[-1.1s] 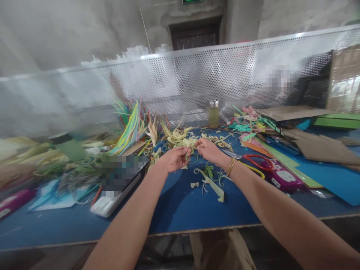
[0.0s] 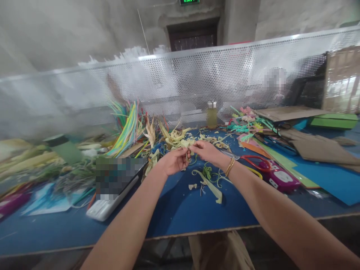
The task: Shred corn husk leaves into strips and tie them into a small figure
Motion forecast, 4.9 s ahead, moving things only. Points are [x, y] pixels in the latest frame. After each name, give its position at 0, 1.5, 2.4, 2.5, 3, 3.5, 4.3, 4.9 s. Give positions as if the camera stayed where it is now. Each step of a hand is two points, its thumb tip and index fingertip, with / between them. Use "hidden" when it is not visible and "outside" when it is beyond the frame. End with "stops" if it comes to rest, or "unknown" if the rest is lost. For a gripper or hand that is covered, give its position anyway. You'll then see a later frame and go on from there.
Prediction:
left hand: [189, 150]/[188, 149] [195, 157]/[194, 157] [195, 158]/[193, 157] [195, 157]/[192, 157] [192, 156]/[190, 155] [193, 154]/[192, 150] [196, 157]/[192, 157] [195, 154]/[189, 153]
right hand: [191, 149]/[193, 152] [193, 148]/[199, 151] [198, 146]/[197, 150] [198, 146]/[197, 149] [194, 152]/[197, 148] [195, 151]/[198, 147] [197, 151]/[198, 149] [195, 157]/[197, 149]

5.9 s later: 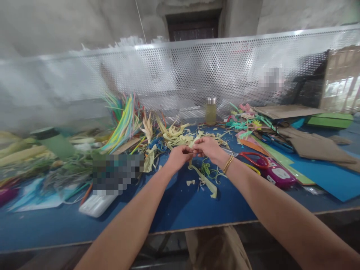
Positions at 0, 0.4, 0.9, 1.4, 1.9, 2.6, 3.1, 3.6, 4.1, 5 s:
left hand: [196, 155]/[192, 155] [195, 153]/[188, 153] [195, 156]/[192, 153] [191, 150]/[192, 148] [192, 149]/[192, 143] [192, 151]/[193, 144] [190, 151]/[192, 144] [186, 152]/[188, 152] [187, 147]/[186, 150] [188, 143]/[187, 148]
right hand: [193, 148]/[195, 144] [200, 154]/[197, 154] [197, 147]/[193, 147] [195, 150]/[193, 150] [193, 149]/[192, 150] [196, 147]/[197, 150] [195, 147]/[198, 149] [202, 143]/[204, 145] [195, 145]/[197, 147] [192, 143]/[196, 146]

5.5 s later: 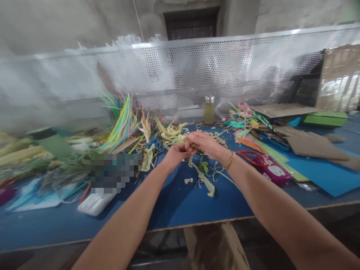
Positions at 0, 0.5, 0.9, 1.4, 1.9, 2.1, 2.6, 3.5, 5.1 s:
left hand: [196, 153]/[192, 153] [194, 150]/[190, 150] [194, 151]/[189, 152] [193, 151]/[186, 151] [192, 150]/[191, 148] [191, 148]/[192, 147] [189, 146]/[189, 145] [185, 145]/[181, 150] [180, 162]/[185, 158]
right hand: [189, 135]/[186, 140] [194, 148]/[195, 148] [195, 149]/[192, 146] [195, 153]/[197, 154] [194, 149]/[192, 148] [193, 149]/[192, 149] [194, 144]/[194, 144] [193, 142]/[196, 144] [191, 154]/[191, 156]

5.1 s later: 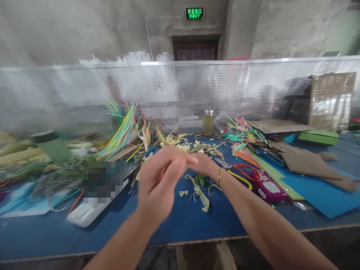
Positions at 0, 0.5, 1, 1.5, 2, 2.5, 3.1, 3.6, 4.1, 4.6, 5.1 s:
pale corn husk piece: hidden [172, 164] [172, 164] [187, 153] [185, 158] [187, 151] [183, 151] stops
scissors with yellow and red handles: [235, 170] [235, 170] [235, 170] [235, 170] [235, 170] [235, 170] [235, 170] [232, 173] [229, 181] [210, 188] [212, 184]
right hand: [188, 165]/[188, 167] [188, 165]/[187, 166] [190, 157]/[189, 159] [189, 150]/[190, 151] [187, 154]/[187, 155] [188, 150]/[191, 152] [206, 135]/[205, 135] [239, 176]/[237, 170] [228, 174]/[225, 174] [210, 187]/[217, 192] [212, 185]/[216, 189]

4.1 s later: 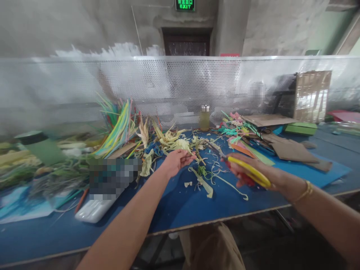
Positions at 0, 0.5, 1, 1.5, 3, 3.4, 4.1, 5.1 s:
pale corn husk piece: [183, 146] [185, 147] [184, 146] [186, 145] [185, 142] [183, 147] [182, 146] [201, 132]
scissors with yellow and red handles: [235, 165] [219, 174] [219, 171] [222, 167] [219, 168] [221, 167] [224, 166] hidden
left hand: [188, 152]/[189, 153] [190, 151]/[191, 152] [191, 150]/[190, 152] [193, 153]/[190, 155] [190, 153]/[188, 153] [188, 152]/[186, 152] [183, 148]/[178, 147] [187, 154]/[185, 150]
right hand: [230, 162]/[226, 164] [214, 175]/[219, 180] [215, 173]/[218, 177] [220, 170]/[229, 179] [219, 167]/[219, 177] unknown

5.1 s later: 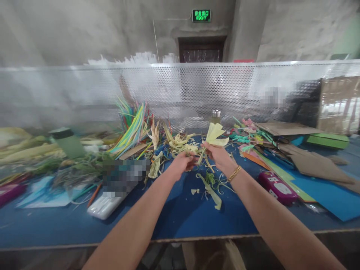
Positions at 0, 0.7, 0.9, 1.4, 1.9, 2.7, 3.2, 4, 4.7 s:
pale corn husk piece: [211, 138] [205, 142] [206, 143] [197, 151] [197, 160] [195, 151] [193, 152] [203, 151] [197, 162]
left hand: [196, 159]/[194, 154] [202, 160]/[203, 161] [204, 161]/[203, 162] [200, 158]/[198, 159] [199, 155]/[198, 154] [197, 154]/[195, 154] [194, 152]/[192, 152] [200, 158]/[197, 158] [196, 153]/[195, 153]
right hand: [203, 142]/[202, 147] [207, 144]/[208, 140] [210, 142]/[213, 137] [210, 142]/[209, 140] [208, 145]/[202, 147] [199, 155]/[195, 150] [198, 154]/[194, 154] [204, 146]/[205, 147] [201, 152]/[194, 149]

